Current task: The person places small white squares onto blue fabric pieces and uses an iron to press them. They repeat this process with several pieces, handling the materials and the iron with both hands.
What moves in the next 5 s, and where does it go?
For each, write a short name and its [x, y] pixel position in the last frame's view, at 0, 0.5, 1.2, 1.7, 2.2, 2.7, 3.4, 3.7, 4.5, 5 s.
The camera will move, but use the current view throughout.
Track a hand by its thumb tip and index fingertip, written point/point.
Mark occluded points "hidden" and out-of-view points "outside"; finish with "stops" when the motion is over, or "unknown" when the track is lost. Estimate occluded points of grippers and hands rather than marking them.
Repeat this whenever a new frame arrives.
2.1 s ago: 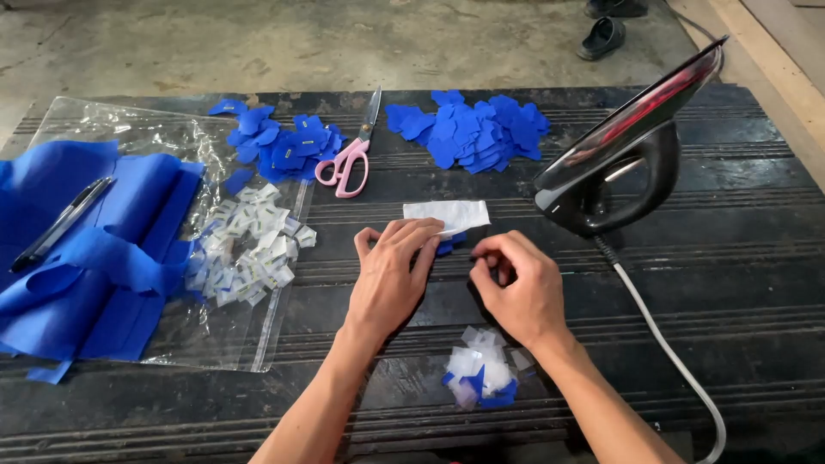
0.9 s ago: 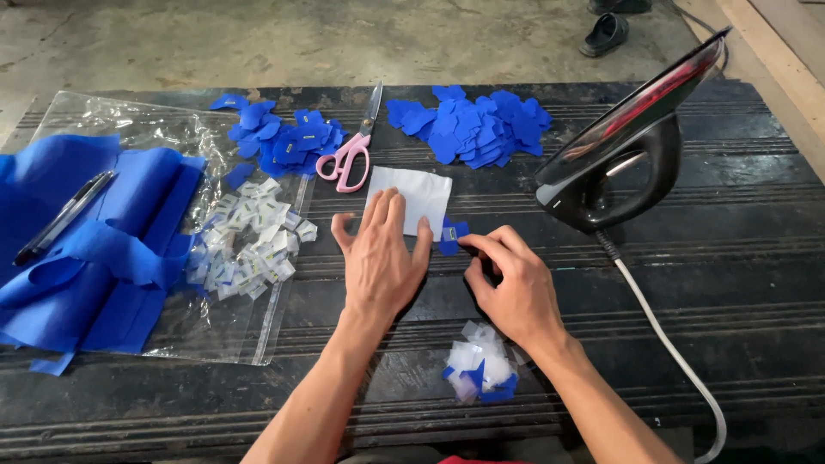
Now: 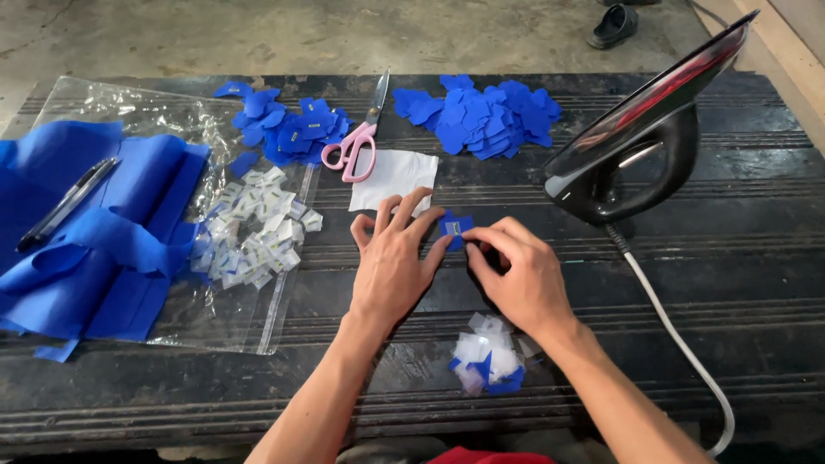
right hand: [468, 247]/[463, 237] [460, 233]/[458, 221] [457, 233]/[459, 218] [458, 229]/[457, 218] [457, 230]/[456, 217] [456, 231]/[456, 220] [458, 230]/[458, 222] [476, 229]/[480, 230] [469, 327]/[469, 295] [469, 218]/[468, 195]

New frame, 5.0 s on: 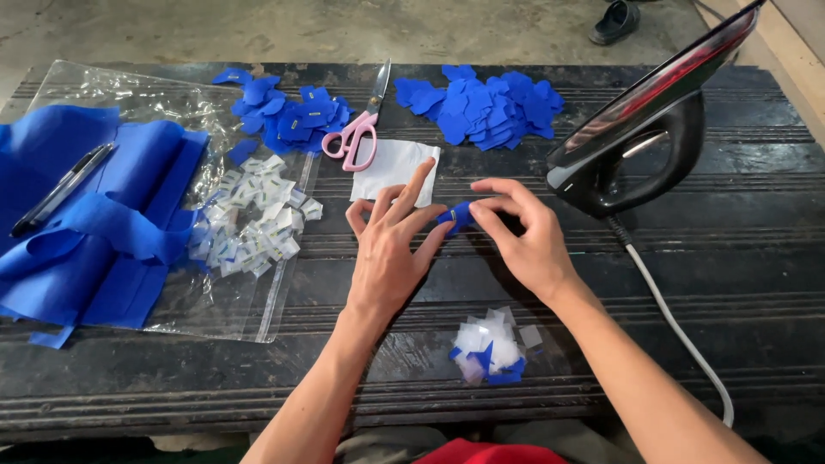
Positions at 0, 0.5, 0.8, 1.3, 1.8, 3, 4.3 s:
small blue fabric piece: [456, 217] [450, 207] [449, 211] [446, 216] [445, 218] [433, 206] hidden
left hand: [450, 220]/[441, 214] [452, 228]/[425, 167] [446, 230]/[432, 173] [443, 226]/[431, 170] [441, 223]/[427, 171] [423, 207]/[416, 194] [428, 212]/[425, 190]
right hand: [471, 207]/[470, 184] [454, 211]/[462, 182] [447, 225]/[453, 191] [452, 223]/[455, 213] [443, 224]/[447, 217] [452, 208]/[451, 223] [455, 191]/[452, 173]

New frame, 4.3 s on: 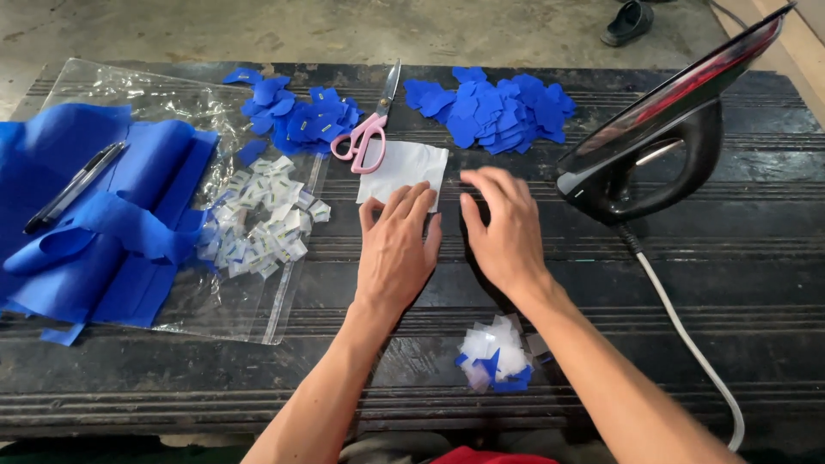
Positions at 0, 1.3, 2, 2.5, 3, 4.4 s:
left hand: [437, 216]/[435, 195] [421, 221]/[432, 200] [420, 218]/[426, 187] [413, 219]/[425, 197] [335, 214]/[309, 215] [478, 239]/[487, 213]
right hand: [465, 196]/[462, 178] [482, 231]/[467, 219] [483, 232]/[469, 223] [483, 234]/[470, 225] [485, 234]/[469, 226] [483, 229]/[485, 236]

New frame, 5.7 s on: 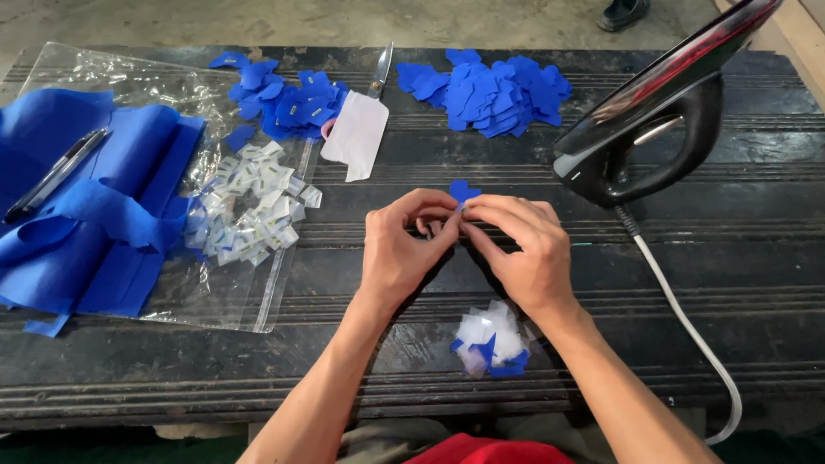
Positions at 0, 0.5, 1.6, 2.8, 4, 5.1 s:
left hand: [461, 216]/[457, 207] [434, 205]/[445, 191] [452, 217]/[450, 190] [452, 217]/[450, 192] [452, 217]/[449, 191] [395, 180]/[379, 158]
right hand: [459, 220]/[463, 215] [474, 206]/[474, 198] [467, 203]/[462, 186] [466, 205]/[467, 185] stops

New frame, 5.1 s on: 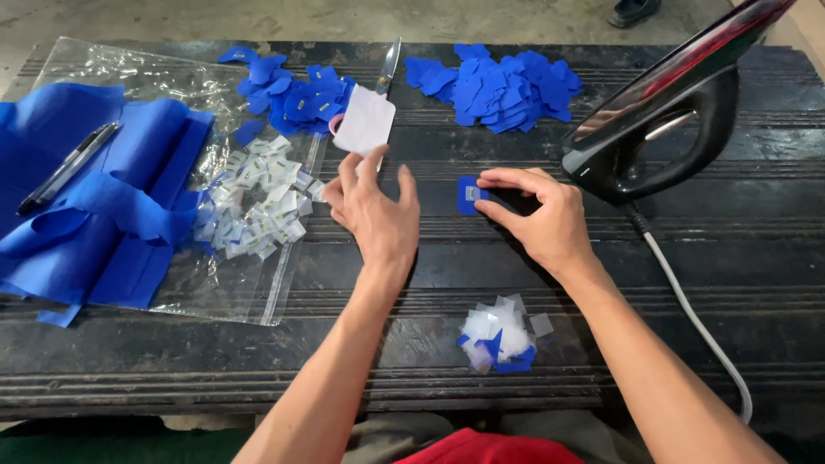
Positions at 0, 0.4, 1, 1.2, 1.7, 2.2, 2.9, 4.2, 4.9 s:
white pressing cloth: [365, 124] [427, 144] [439, 150] [439, 150] [439, 151] [439, 151] [440, 151] [453, 155] [473, 185]
left hand: [403, 175]/[387, 153] [463, 196]/[447, 169] [463, 204]/[458, 185] [463, 206]/[457, 187] [462, 206]/[457, 187] [463, 206]/[456, 187] [462, 206]/[457, 187] [437, 192]/[448, 180] [432, 190]/[429, 179]
right hand: [475, 204]/[477, 178] [475, 203]/[479, 177] [473, 202]/[474, 175] [471, 202]/[472, 176] [468, 203]/[471, 174] [469, 203]/[472, 176] [470, 202]/[473, 175] [493, 179]/[492, 163] [521, 167]/[500, 175]

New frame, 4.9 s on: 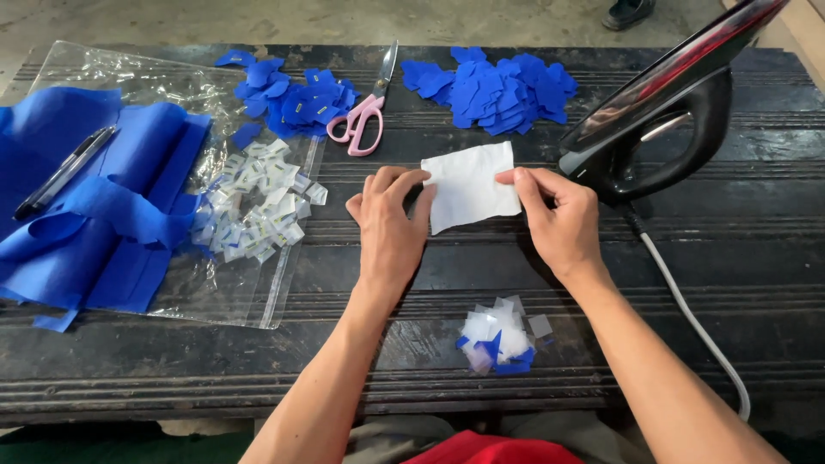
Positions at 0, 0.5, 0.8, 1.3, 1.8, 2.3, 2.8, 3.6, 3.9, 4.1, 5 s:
black and red clothes iron: [668, 102] [668, 102] [668, 102] [672, 106] [572, 102] [555, 184] [563, 204] stops
left hand: [430, 191]/[427, 180] [454, 211]/[436, 190] [456, 211]/[437, 189] [435, 196]/[440, 190] stops
right hand: [518, 168]/[498, 176] [526, 173]/[507, 181] [595, 173]/[602, 186] [692, 136]/[716, 151] [594, 90]/[619, 91] [544, 152]/[574, 138] [534, 189]/[571, 155] [536, 192]/[572, 158] [537, 193]/[571, 158] [541, 199]/[572, 166] [538, 193]/[572, 162]

